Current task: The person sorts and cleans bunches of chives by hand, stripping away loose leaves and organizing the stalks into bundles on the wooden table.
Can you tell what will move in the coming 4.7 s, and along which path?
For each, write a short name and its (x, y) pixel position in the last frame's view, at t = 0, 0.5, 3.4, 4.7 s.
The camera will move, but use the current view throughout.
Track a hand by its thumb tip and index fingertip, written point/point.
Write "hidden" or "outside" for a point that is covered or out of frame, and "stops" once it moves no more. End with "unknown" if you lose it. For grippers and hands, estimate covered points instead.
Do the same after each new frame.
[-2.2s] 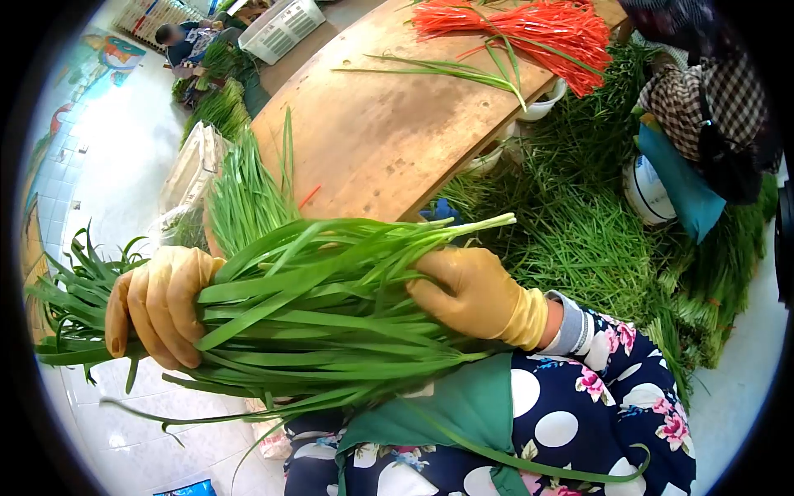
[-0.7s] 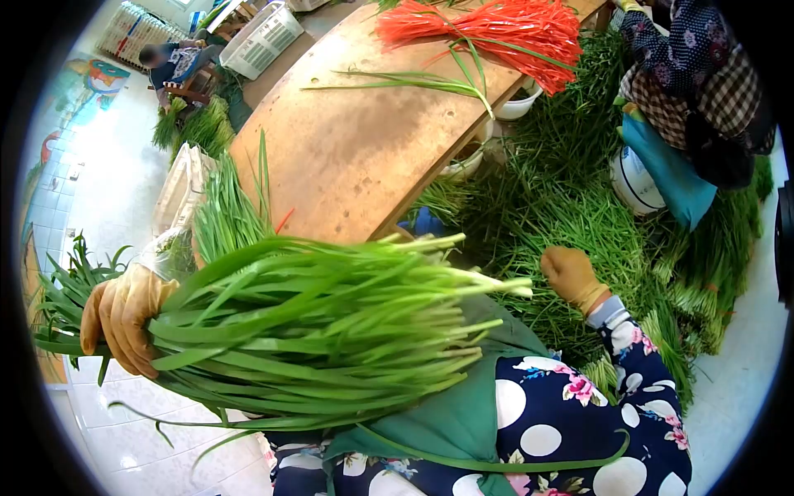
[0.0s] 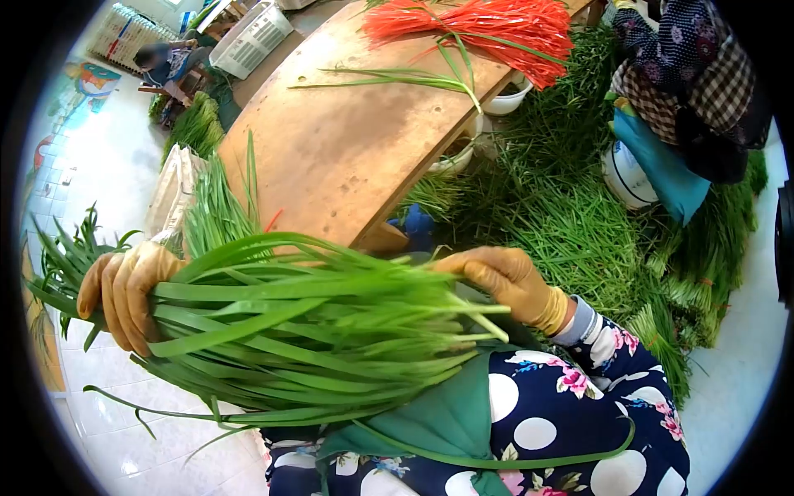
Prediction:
large bunch of chives: (285, 325) (280, 327) (290, 308) (365, 136)
left hand: (95, 315)/(85, 309) (96, 328)/(86, 332) (106, 275)/(98, 265) (274, 63)/(283, 71)
right hand: (466, 276)/(446, 275) (422, 274)/(408, 252) (474, 277)/(478, 282) (491, 161)/(456, 155)

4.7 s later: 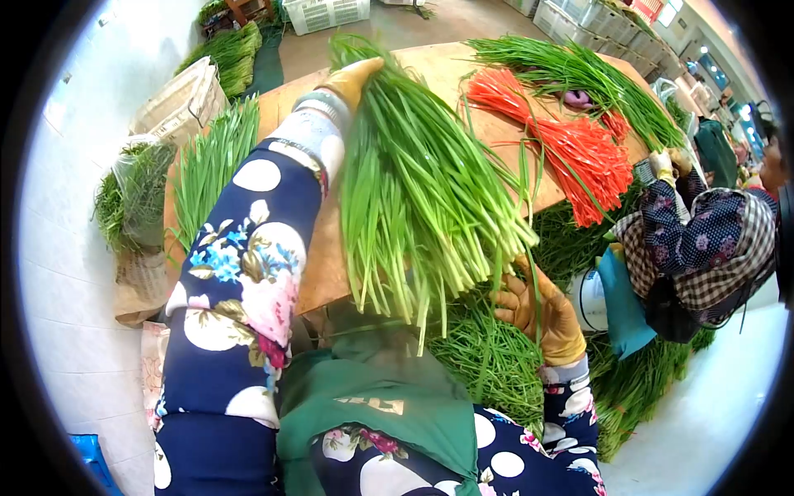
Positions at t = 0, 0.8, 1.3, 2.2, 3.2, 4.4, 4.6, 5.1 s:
large bunch of chives: (416, 180) (391, 184) stops
small bunch of chives: hidden hidden hidden (319, 253) (319, 266) stops
left hand: (382, 58)/(380, 70) (337, 410)/(354, 385) (334, 363)/(328, 332) (316, 365)/(342, 353) (349, 320)/(364, 310) (326, 337)/(347, 342) (337, 338)/(359, 335) (349, 337)/(372, 319)
right hand: (543, 285)/(505, 255) (409, 353)/(390, 332) (412, 279)/(415, 261) (383, 314)/(363, 320) (393, 372)/(396, 386) (376, 355)/(367, 364) (378, 358)/(369, 373) (369, 376)/(375, 359)

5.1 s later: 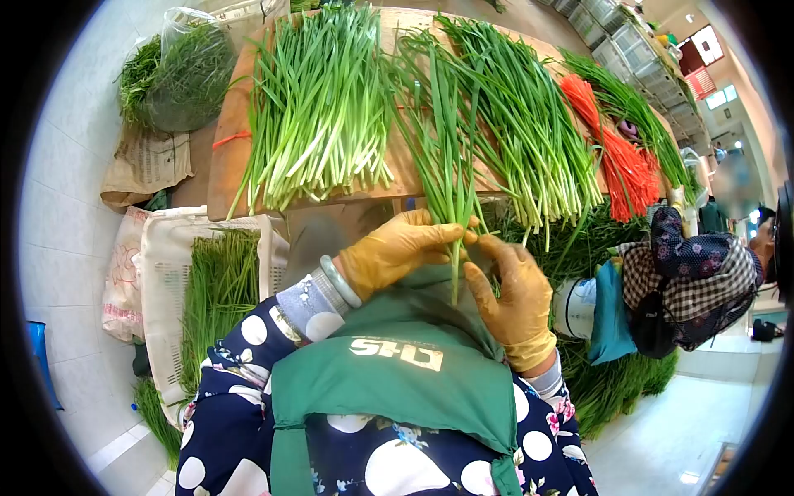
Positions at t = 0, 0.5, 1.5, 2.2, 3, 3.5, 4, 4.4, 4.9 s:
small bunch of chives: (447, 155) (448, 149) (407, 144) (420, 152) (413, 154) (410, 157) (411, 163) (427, 154) (427, 157)
left hand: (454, 227)/(472, 220) (459, 245)/(472, 234) (422, 212)/(441, 214) (448, 207)/(461, 212) (444, 210)/(458, 217) (425, 207)/(451, 208) (429, 238)/(443, 213) (446, 242)/(441, 230) (439, 230)/(458, 232)
right hand: (467, 270)/(476, 255) (475, 260)/(479, 260) (474, 237)/(488, 224) (503, 277)/(486, 299) (487, 314)/(483, 318) (460, 272)/(448, 293) (446, 280)/(451, 274) (456, 238)/(449, 233) (543, 262)/(549, 233)

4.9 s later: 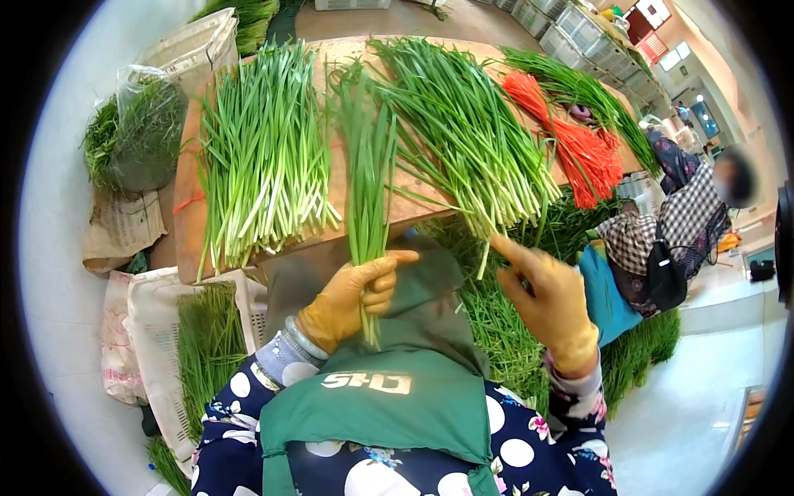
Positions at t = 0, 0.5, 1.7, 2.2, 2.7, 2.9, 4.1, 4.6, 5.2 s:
small bunch of chives: (368, 192) (361, 176) (392, 203) (401, 202) (431, 204) (415, 145) (376, 185) (369, 190) (374, 192)
left hand: (391, 262)/(413, 259) (395, 213)/(427, 215) (411, 239)/(428, 237) (390, 230)/(425, 238) (396, 223)/(449, 222) (364, 192)/(453, 157) (402, 231)/(415, 237) (408, 239)/(420, 238) (415, 237)/(425, 235)
right hand: (501, 275)/(501, 244) (514, 183)/(518, 186) (536, 317)/(518, 322) (431, 264)/(421, 258) (417, 243)/(406, 264) (457, 263)/(445, 278) (490, 337)/(501, 337) (443, 269)/(449, 277) (464, 292)/(465, 305)

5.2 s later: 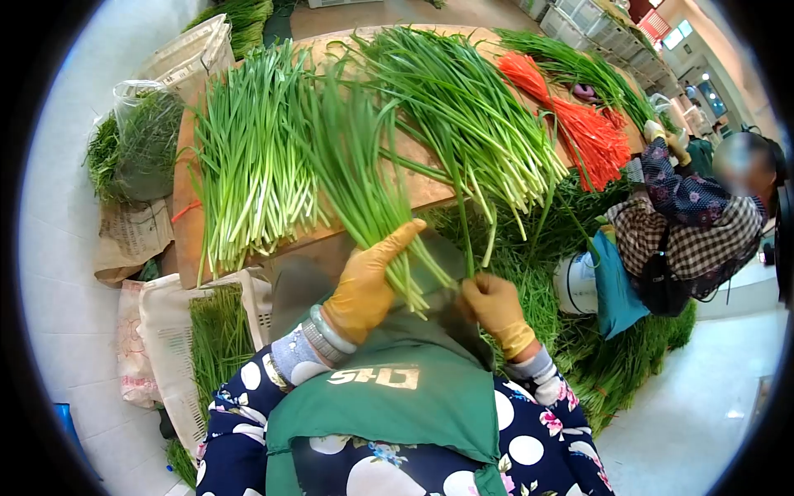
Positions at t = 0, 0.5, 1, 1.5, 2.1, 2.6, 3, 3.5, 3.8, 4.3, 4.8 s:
small bunch of chives: (362, 186) (342, 172) (362, 196) (375, 190) (370, 192) (376, 192) (360, 184) (364, 185) (357, 181) (362, 180) (358, 175)
left hand: (407, 231)/(418, 227) (378, 212)/(409, 203) (402, 245)/(417, 241) (414, 242)/(418, 235) (407, 241)/(413, 228) (404, 238)/(415, 226) (391, 229)/(401, 219) (386, 222)/(407, 220) (380, 221)/(402, 219) (372, 216)/(398, 219) (352, 210)/(384, 208)
right hand: (466, 285)/(469, 298) (480, 203)/(493, 202) (458, 278)/(464, 274) (433, 257)/(432, 262) (481, 322)/(494, 325) (418, 268)/(431, 268) (498, 294)/(485, 296) (526, 305)/(535, 283) (469, 220)/(483, 223) (455, 294)/(464, 288) (517, 303)/(522, 305)

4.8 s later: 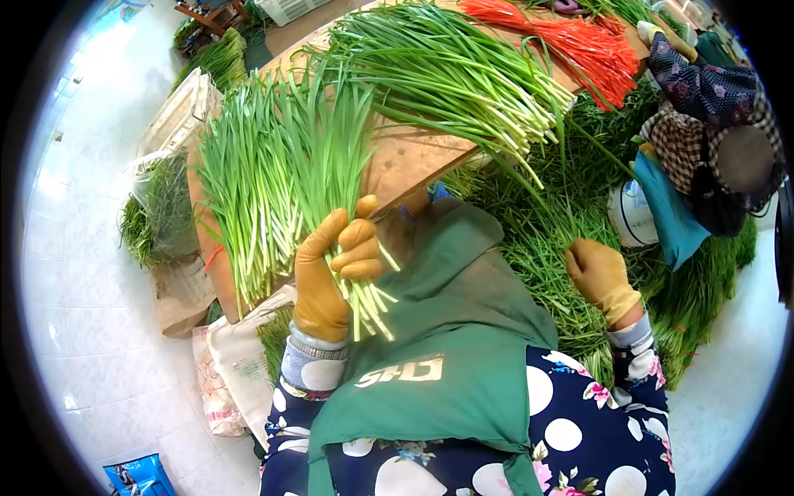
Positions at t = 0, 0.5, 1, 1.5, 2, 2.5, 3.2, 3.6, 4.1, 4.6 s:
small bunch of chives: (329, 180) (339, 183) (326, 190) (329, 174) (336, 162) (361, 161) (354, 155) (348, 159) (302, 161) (244, 184)
loose chive leaf: (540, 201) (542, 237) (522, 210) hidden hidden hidden hidden hidden hidden hidden
left hand: (336, 214)/(365, 202) (340, 219)/(372, 208) (340, 224)/(368, 216) (328, 213)/(350, 216) (346, 204)/(378, 203) (391, 198)/(415, 183) (405, 194)/(425, 183) (403, 198)/(421, 183) (331, 194)/(382, 144) (286, 194)/(309, 130)
right hand: (558, 257)/(564, 258) (557, 282)/(542, 295) (533, 262)/(520, 261) (423, 260)/(430, 259) (485, 239)/(464, 253) (488, 273)/(488, 300) (534, 263)/(546, 265) (505, 187)/(513, 201) (514, 181)/(512, 173) (498, 196)/(507, 196)

